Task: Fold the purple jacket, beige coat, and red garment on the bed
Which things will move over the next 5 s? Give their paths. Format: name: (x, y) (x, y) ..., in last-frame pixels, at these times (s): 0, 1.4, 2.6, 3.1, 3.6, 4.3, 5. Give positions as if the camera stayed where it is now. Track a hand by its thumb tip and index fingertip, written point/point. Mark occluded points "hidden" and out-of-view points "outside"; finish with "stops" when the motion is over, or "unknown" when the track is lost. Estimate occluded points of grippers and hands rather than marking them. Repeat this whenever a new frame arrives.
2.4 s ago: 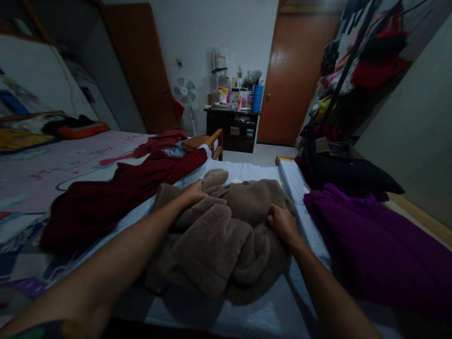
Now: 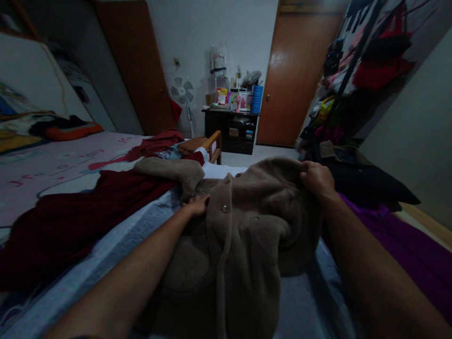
left hand: (214, 211)/(209, 198) (234, 199)/(243, 193) (233, 200)/(227, 194) (230, 193)/(229, 192) stops
right hand: (302, 173)/(299, 168) (245, 204)/(242, 199) (246, 194)/(243, 194) (242, 197)/(244, 195) (250, 190)/(249, 196) (237, 223)/(235, 211) (250, 210)/(250, 203)

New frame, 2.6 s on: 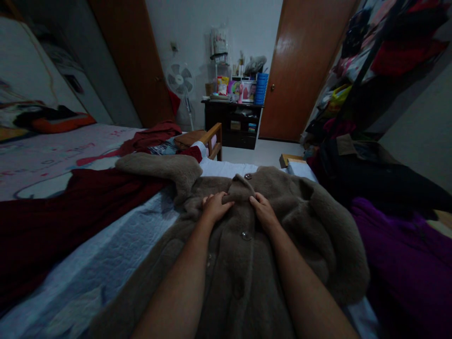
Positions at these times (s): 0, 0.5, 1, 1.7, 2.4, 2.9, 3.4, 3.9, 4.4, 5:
beige fleece coat: (240, 252) (240, 252) (240, 253) (239, 249) (242, 246) (243, 244) (241, 247) (238, 252) (236, 261) (241, 255)
left hand: (234, 203)/(228, 196) (231, 195)/(230, 194) (231, 195)/(231, 194) (227, 192)/(228, 191) (228, 193)/(229, 191) (239, 198)/(226, 194) (241, 215)/(235, 197) (240, 224)/(236, 210) (233, 278)/(240, 262) (231, 306)/(241, 292)
right hand: (250, 198)/(246, 197) (245, 201)/(247, 198) (255, 193)/(252, 199) (239, 235)/(236, 219) (255, 220)/(255, 210) (246, 227)/(245, 213) (248, 237)/(252, 216) (248, 303)/(234, 267) (240, 298)/(234, 258) (261, 286)/(256, 263)

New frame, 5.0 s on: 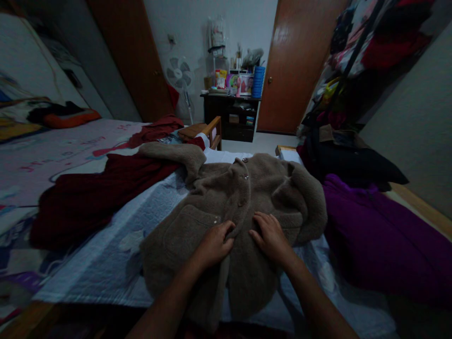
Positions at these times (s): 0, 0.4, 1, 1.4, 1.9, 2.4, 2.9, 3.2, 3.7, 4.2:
beige fleece coat: (239, 212) (237, 211) (236, 205) (235, 208) (238, 215) (239, 221) (243, 220) (242, 217) stops
left hand: (232, 241)/(239, 233) (225, 219)/(226, 219) (211, 201)/(213, 195) (254, 253)/(254, 234) (247, 260)/(257, 248) (257, 259)/(266, 264) (250, 238)/(249, 215) (251, 239)/(249, 215) (240, 204)/(238, 209) (230, 170)/(229, 161)
right hand: (252, 230)/(250, 217) (289, 239)/(284, 238) (275, 234)/(280, 221) (281, 212)/(276, 207) (295, 228)/(296, 215) (268, 227)/(262, 213) (263, 226)/(261, 219) (241, 184)/(241, 171) (242, 188)/(245, 177) (243, 187)/(245, 177)

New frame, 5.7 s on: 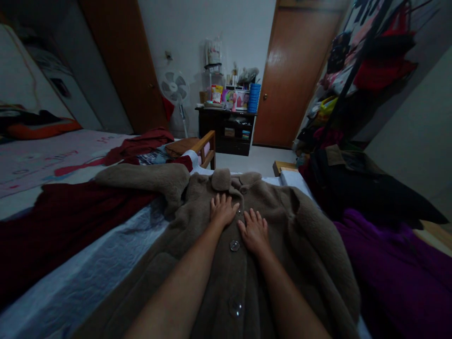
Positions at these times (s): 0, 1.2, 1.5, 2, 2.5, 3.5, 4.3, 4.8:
beige fleece coat: (237, 259) (235, 249) stops
left hand: (238, 204)/(230, 197) (236, 201)/(230, 186) (237, 200)/(233, 189) (237, 201)/(233, 190) (237, 201)/(234, 190) (245, 205)/(247, 205) (225, 186)/(214, 171) (220, 188)/(223, 189)
right hand: (239, 221)/(245, 212) (256, 184)/(256, 183) (265, 185)/(264, 185) (270, 186)/(274, 180) (265, 193)/(268, 182) (260, 197)/(262, 194) (269, 198)/(257, 194) (272, 184)/(269, 181)

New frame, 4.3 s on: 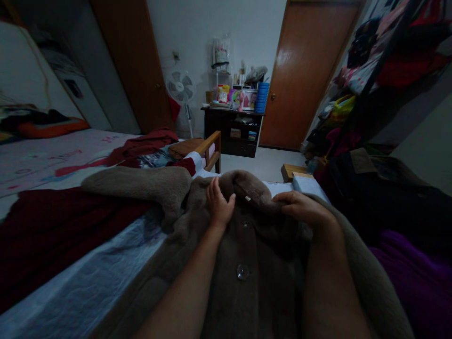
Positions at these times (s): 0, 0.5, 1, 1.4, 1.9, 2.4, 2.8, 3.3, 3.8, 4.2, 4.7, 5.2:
beige fleece coat: (244, 268) (245, 269) (246, 268) (245, 268) (245, 269) (245, 273) (245, 279) (245, 295) (244, 319) (243, 331) outside outside
left hand: (232, 194)/(219, 177) (226, 196)/(229, 197) (245, 211)/(239, 195) (251, 213)/(245, 199) (255, 218)/(247, 201) (242, 210)/(242, 208) (247, 213)/(247, 208) (247, 230)/(244, 218) (244, 319)/(233, 276) (243, 329)/(233, 282) outside/(260, 332) outside/(260, 334)
right hand: (285, 212)/(269, 206) (288, 195)/(283, 191) (276, 196)/(276, 186) (264, 201)/(269, 192) (270, 201)/(268, 195) (261, 208)/(260, 208) (258, 217)/(256, 208) (261, 261)/(260, 239) (275, 322)/(274, 280) outside/(283, 315) outside/(381, 313) outside/(356, 289)

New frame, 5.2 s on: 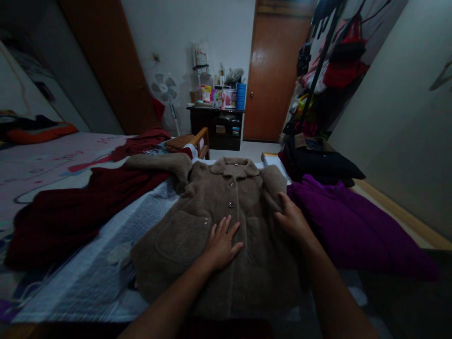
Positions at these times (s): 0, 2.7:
beige fleece coat: (230, 226) (204, 213)
left hand: (242, 245)/(239, 224) (187, 217)/(185, 207)
right hand: (277, 212)/(277, 192) (219, 239)/(229, 217)

